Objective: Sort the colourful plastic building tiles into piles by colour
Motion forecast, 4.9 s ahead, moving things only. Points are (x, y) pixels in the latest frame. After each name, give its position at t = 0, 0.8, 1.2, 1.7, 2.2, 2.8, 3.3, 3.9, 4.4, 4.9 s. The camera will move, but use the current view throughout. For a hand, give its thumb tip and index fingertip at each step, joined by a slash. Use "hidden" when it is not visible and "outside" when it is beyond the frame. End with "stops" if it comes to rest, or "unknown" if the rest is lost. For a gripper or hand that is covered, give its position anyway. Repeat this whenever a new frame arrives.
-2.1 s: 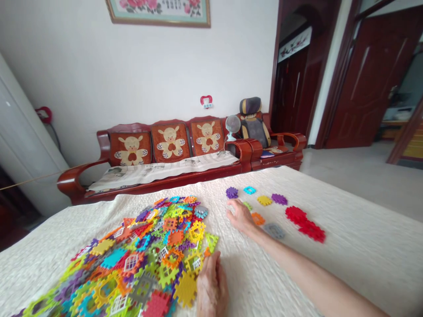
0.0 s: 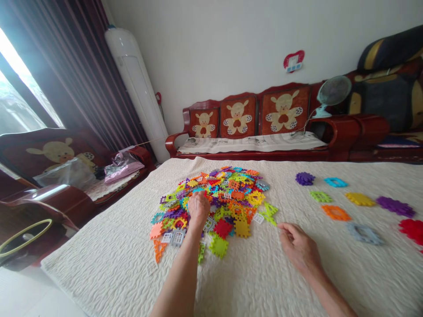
yellow frame tile: (192, 204) (190, 199) (224, 206) (276, 227) (273, 227) (273, 231) (274, 231) (282, 238) (281, 240) (300, 232)
blue frame tile: hidden hidden (227, 204) (276, 222) (275, 222) (274, 222) (267, 218) (258, 219) stops
second yellow frame tile: hidden hidden hidden (278, 225) (287, 224) (288, 229) (301, 230) (301, 230) (301, 230) hidden
left hand: (203, 198)/(205, 194) (193, 200)/(193, 196) (222, 203)/(220, 202) (277, 227)/(273, 219) (272, 227)/(270, 221) (264, 219)/(269, 219) (265, 222)/(268, 219) (255, 217)/(256, 210) (255, 218)/(260, 212) (260, 221)/(265, 217)
right hand: (283, 231)/(278, 227) (284, 231)/(278, 227) (283, 231)/(277, 226) (286, 224)/(279, 224) (296, 219)/(289, 222) (280, 229)/(280, 216) (268, 239)/(267, 222) (284, 240)/(277, 226) (283, 249)/(273, 230) (311, 243)/(292, 221)

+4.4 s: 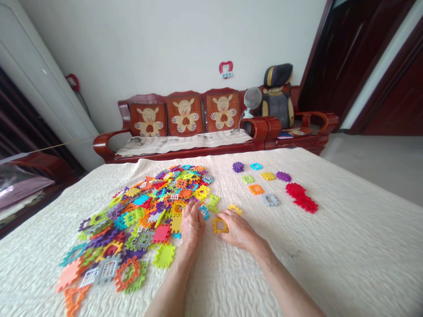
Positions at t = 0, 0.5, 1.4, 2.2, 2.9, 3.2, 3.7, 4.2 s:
yellow frame tile: (221, 225) (234, 213) (235, 216) (266, 187) (271, 186) stops
blue frame tile: (204, 212) (204, 210) (203, 207) (202, 210) (201, 210) (202, 210) (200, 211) (191, 206)
left hand: (200, 212)/(203, 205) (204, 213)/(208, 208) (208, 216)/(213, 212) stops
right hand: (223, 232)/(216, 218) (242, 219)/(229, 205) (240, 223)/(230, 207) (266, 193)/(264, 181) (274, 194)/(270, 183) unknown

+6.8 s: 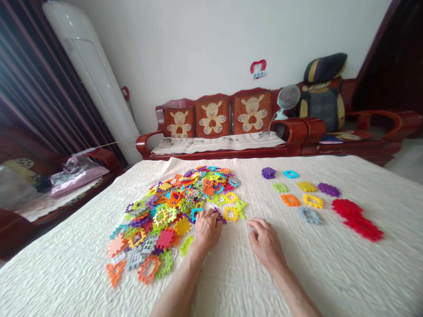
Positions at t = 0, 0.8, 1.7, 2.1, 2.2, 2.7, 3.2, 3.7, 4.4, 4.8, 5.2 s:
purple frame tile: hidden hidden hidden hidden hidden hidden (224, 207) (247, 212) (266, 213) (265, 214) (270, 171)
purple triangle tile: (220, 217) (221, 215) (227, 226) (219, 231) stops
left hand: (220, 220)/(220, 220) (217, 213)/(220, 217) (223, 223)/(228, 225) (220, 199)/(223, 198) (217, 191)/(220, 189) (216, 186)/(217, 186) (230, 197)/(228, 200) (249, 214)/(244, 214) (248, 220)/(245, 216) (249, 222)/(248, 218) (250, 224)/(249, 221)
right hand: (254, 230)/(247, 224) (253, 232)/(246, 219) (242, 240)/(233, 225) (244, 237)/(235, 226) (244, 237)/(235, 226) (245, 238)/(235, 229) (248, 228)/(245, 213) (250, 223)/(253, 211) (266, 222)/(272, 208) (264, 220)/(271, 209) (272, 174)/(276, 170)

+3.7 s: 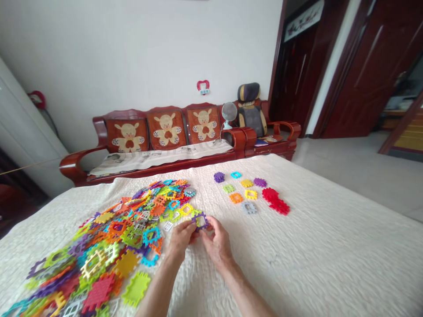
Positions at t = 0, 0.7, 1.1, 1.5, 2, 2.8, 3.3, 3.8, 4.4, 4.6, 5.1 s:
purple frame tile: (200, 221) (217, 217) (217, 218) (219, 176) stops
left hand: (200, 223)/(197, 224) (201, 229)/(199, 225) (202, 231)/(202, 227) (204, 232)/(204, 229) (205, 230)/(207, 230) (197, 230)/(205, 224) (194, 231)/(202, 229) (197, 234)/(202, 225) (196, 238)/(195, 218) (195, 234)/(195, 218) (177, 225)/(182, 215)
right hand: (203, 231)/(205, 218) (217, 225)/(220, 210) (216, 224)/(221, 211) (220, 178)/(223, 174) (220, 175)/(224, 172) (199, 207)/(194, 205) (192, 211)/(185, 211) (187, 214)/(181, 213) (186, 212)/(181, 214) (187, 211)/(183, 212) (157, 213)/(151, 208)

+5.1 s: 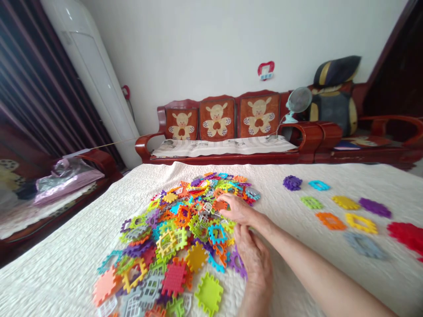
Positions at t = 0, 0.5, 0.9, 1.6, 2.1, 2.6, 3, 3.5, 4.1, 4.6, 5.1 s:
blue square frame tile: hidden hidden (236, 206) (236, 206) (235, 205) (241, 217) (247, 231) stops
left hand: (248, 233)/(252, 221) (241, 231)/(246, 223) (229, 225)/(235, 215) (204, 217)/(204, 207) (204, 222)/(203, 210) (204, 220)/(205, 210) (207, 218)/(207, 208) (209, 221)/(211, 210) (212, 218)/(215, 212) (204, 186)/(206, 180) (218, 183)/(214, 183)
right hand: (222, 210)/(215, 202) (225, 210)/(218, 207) (250, 207)/(248, 199) (233, 227)/(222, 221) (241, 218)/(238, 204) (251, 212)/(245, 216) (251, 215)/(245, 204) (250, 216)/(242, 205) (251, 215)/(243, 198) (252, 213)/(243, 204) (251, 214)/(243, 206)

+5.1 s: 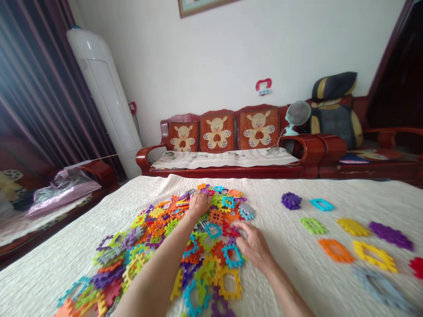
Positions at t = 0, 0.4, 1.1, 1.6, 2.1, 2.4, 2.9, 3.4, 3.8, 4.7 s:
grey gear-edged tile: (246, 211) (246, 211) (246, 211) (246, 211) (247, 215) (243, 218) (240, 217) (247, 223) stops
left hand: (210, 199)/(206, 198) (207, 211)/(203, 206) (217, 216)/(217, 211) (202, 212)/(202, 217) (240, 207)/(247, 203) (235, 206)/(239, 207) (232, 210)/(231, 209) (233, 216)/(233, 213) (229, 219)/(231, 215) (224, 221)/(224, 217)
right hand: (241, 237)/(233, 226) (241, 237)/(233, 227) (241, 237)/(233, 228) (241, 237)/(233, 229) (254, 224)/(249, 218) (257, 223)/(253, 215) (248, 218)/(245, 214) (241, 228)/(238, 215) (241, 236)/(238, 215) (239, 228)/(236, 220)

